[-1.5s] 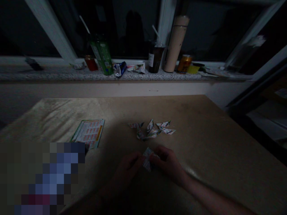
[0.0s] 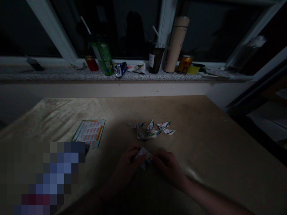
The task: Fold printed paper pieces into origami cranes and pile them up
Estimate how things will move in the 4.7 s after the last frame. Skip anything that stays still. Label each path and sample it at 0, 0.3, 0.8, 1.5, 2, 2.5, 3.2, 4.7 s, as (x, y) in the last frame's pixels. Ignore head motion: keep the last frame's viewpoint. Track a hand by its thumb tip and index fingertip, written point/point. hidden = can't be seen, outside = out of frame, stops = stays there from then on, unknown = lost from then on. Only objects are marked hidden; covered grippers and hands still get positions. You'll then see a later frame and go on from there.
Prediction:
folded printed paper piece: (144, 158) (144, 158) (145, 159) (149, 159) (150, 161) (151, 165) (146, 156) (152, 156)
left hand: (146, 154)/(148, 159) (146, 155)/(148, 159) (147, 156)/(149, 162) (146, 157)/(149, 164) (147, 158)/(149, 166) (148, 160)/(149, 169) (141, 152)/(145, 153) (150, 170)/(153, 151)
right hand: (152, 157)/(151, 164) (154, 157)/(154, 164) (150, 159)/(150, 171) (149, 159)/(151, 166) (151, 155)/(153, 164) (153, 155)/(156, 164) (151, 154)/(154, 167) (151, 162)/(152, 159)

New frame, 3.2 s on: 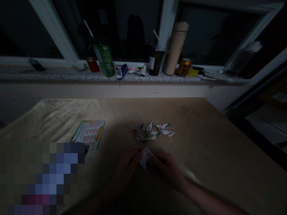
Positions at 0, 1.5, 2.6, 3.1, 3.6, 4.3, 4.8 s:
folded printed paper piece: (146, 158) (151, 158) (147, 156) (147, 157) (150, 160) (152, 163) (153, 164)
left hand: (141, 154)/(145, 154) (150, 171)/(152, 153) (142, 155)/(145, 152) (143, 153)/(144, 160) (146, 157)/(147, 162) (147, 160)/(146, 169) (146, 160)/(145, 169)
right hand: (150, 156)/(153, 168) (151, 164)/(152, 160) (151, 154)/(154, 159) (152, 155)/(155, 164) (149, 159)/(150, 168) (152, 155)/(155, 166) (154, 153)/(156, 161)

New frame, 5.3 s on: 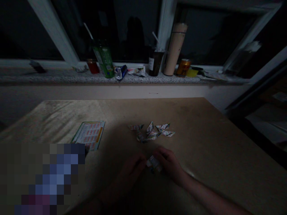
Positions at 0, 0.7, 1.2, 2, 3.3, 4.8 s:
folded printed paper piece: (153, 164) (151, 163) (150, 162) (147, 157) (146, 156) (149, 157)
left hand: (145, 160)/(146, 165) (145, 160)/(149, 165) (147, 158)/(149, 163) (144, 155)/(147, 156) (142, 158)/(144, 149) (143, 163)/(146, 157)
right hand: (153, 152)/(157, 161) (151, 157)/(153, 165) (152, 156)/(156, 167) (152, 156)/(156, 164) (152, 165)/(147, 158) (151, 162)/(149, 147)

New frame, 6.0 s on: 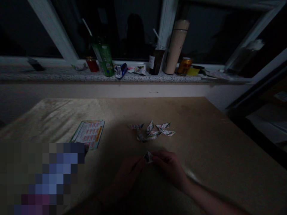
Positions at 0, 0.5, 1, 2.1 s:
left hand: (144, 160)/(146, 168) (143, 160)/(141, 173) (143, 158)/(141, 167) (149, 162)/(151, 168)

